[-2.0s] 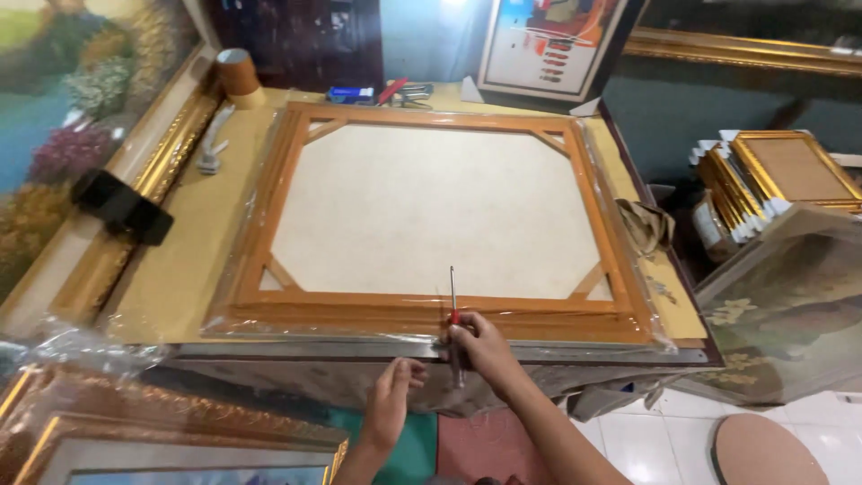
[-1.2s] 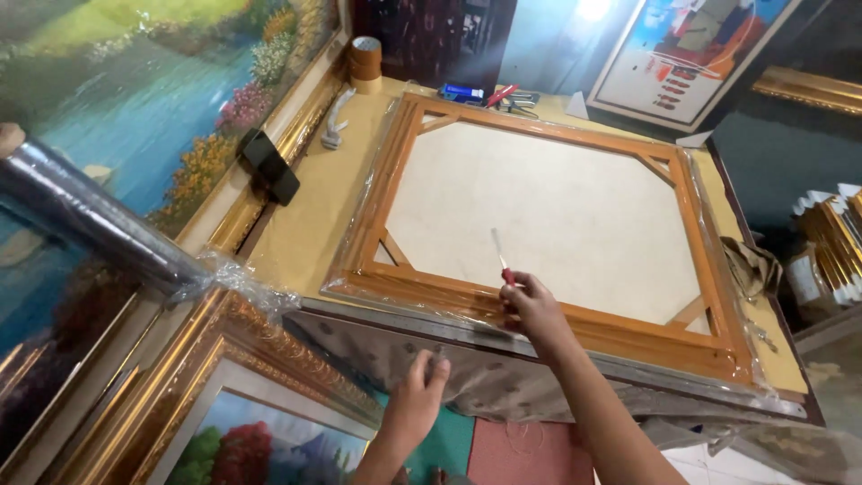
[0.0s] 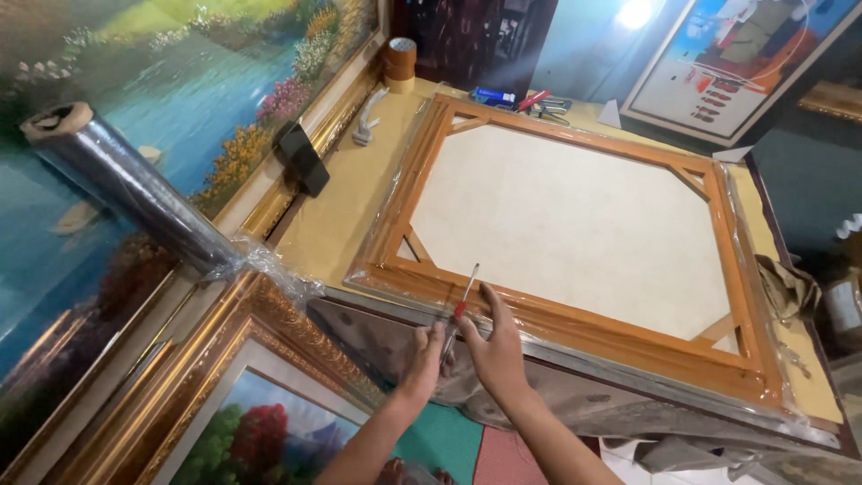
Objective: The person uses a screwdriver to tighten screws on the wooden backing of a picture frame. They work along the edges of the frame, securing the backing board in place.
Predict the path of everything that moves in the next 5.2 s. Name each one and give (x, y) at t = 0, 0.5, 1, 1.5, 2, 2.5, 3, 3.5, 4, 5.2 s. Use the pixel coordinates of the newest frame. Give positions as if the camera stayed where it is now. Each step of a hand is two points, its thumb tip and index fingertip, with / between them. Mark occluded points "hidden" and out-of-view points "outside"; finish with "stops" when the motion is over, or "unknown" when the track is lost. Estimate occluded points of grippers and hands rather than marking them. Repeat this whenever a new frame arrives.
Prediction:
screwdriver with red and black handle: (458, 313) (459, 344) (450, 346) (452, 347) (449, 344) (441, 348) (440, 353) (442, 345) (439, 344) (442, 365)
left hand: (441, 323)/(445, 345) (444, 319)/(440, 279) (447, 310)/(444, 260) (447, 310)/(445, 263) (442, 325)/(447, 266) (440, 327)/(446, 265) (441, 325)/(447, 266) (446, 300)/(447, 265) stops
right hand: (459, 317)/(472, 287) (451, 347)/(452, 327) (449, 339)/(450, 319) (450, 337)/(455, 319) (445, 333)/(453, 314) (438, 341)/(451, 319) (437, 342)/(451, 322) (438, 338)/(451, 318) (433, 335)/(451, 317) (435, 355)/(435, 365)

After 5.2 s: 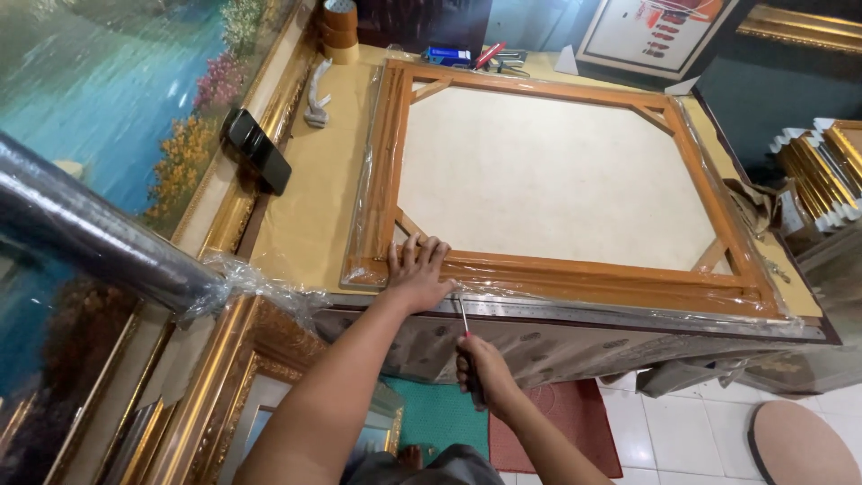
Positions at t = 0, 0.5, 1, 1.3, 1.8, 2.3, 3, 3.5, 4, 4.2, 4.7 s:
screwdriver with red and black handle: (469, 349) (481, 284) (539, 295) (641, 351) (772, 359) (855, 301) (821, 264) (825, 262) (669, 251) (564, 269) (433, 307)
left hand: (455, 280)/(446, 243) (451, 286)/(447, 254) (455, 284)/(446, 252) (463, 281)/(444, 247) (660, 324)/(652, 288) (789, 335)/(780, 301) (841, 320)/(785, 299) (786, 303)/(772, 314) (587, 275)/(580, 285) (442, 307)/(435, 301) (369, 274)/(334, 262)
right hand: (458, 340)/(461, 351) (463, 290)/(465, 280) (510, 288)/(511, 288) (620, 336)/(614, 338) (750, 340)/(740, 340) (834, 284)/(819, 286) (804, 259)/(792, 260) (804, 243)/(806, 269) (658, 251)/(651, 240) (562, 266)/(552, 244) (429, 309)/(421, 292)

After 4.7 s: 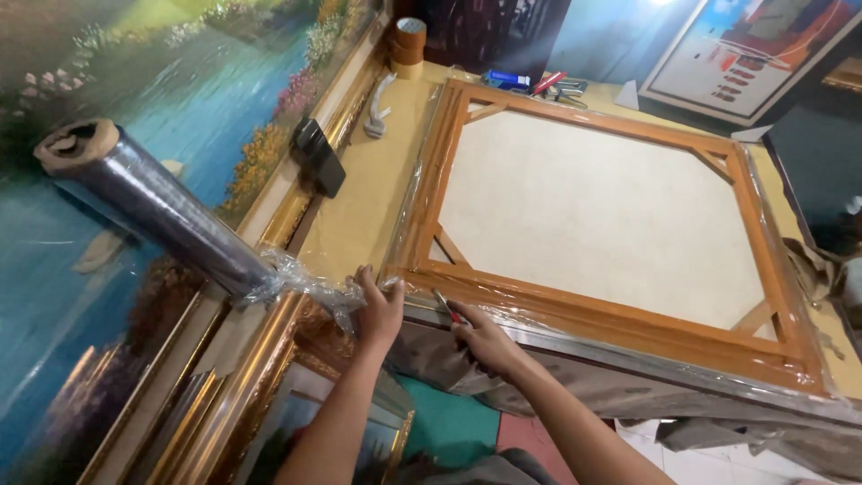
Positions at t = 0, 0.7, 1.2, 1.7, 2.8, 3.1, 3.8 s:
screwdriver with red and black handle: (461, 323) (470, 339) (467, 333) (462, 335) (442, 345) stops
left hand: (405, 281)/(375, 266) (437, 276)/(441, 252) (447, 273)/(447, 264) (445, 257)/(444, 259) (444, 258)/(448, 258) (446, 251)/(446, 254) (438, 294)/(448, 262)
right hand: (457, 325)/(451, 306) (467, 332)/(462, 317) (462, 331)/(462, 316) (453, 343)/(457, 314) (448, 324)/(439, 343) (442, 331)/(434, 344) (450, 314)/(441, 339)

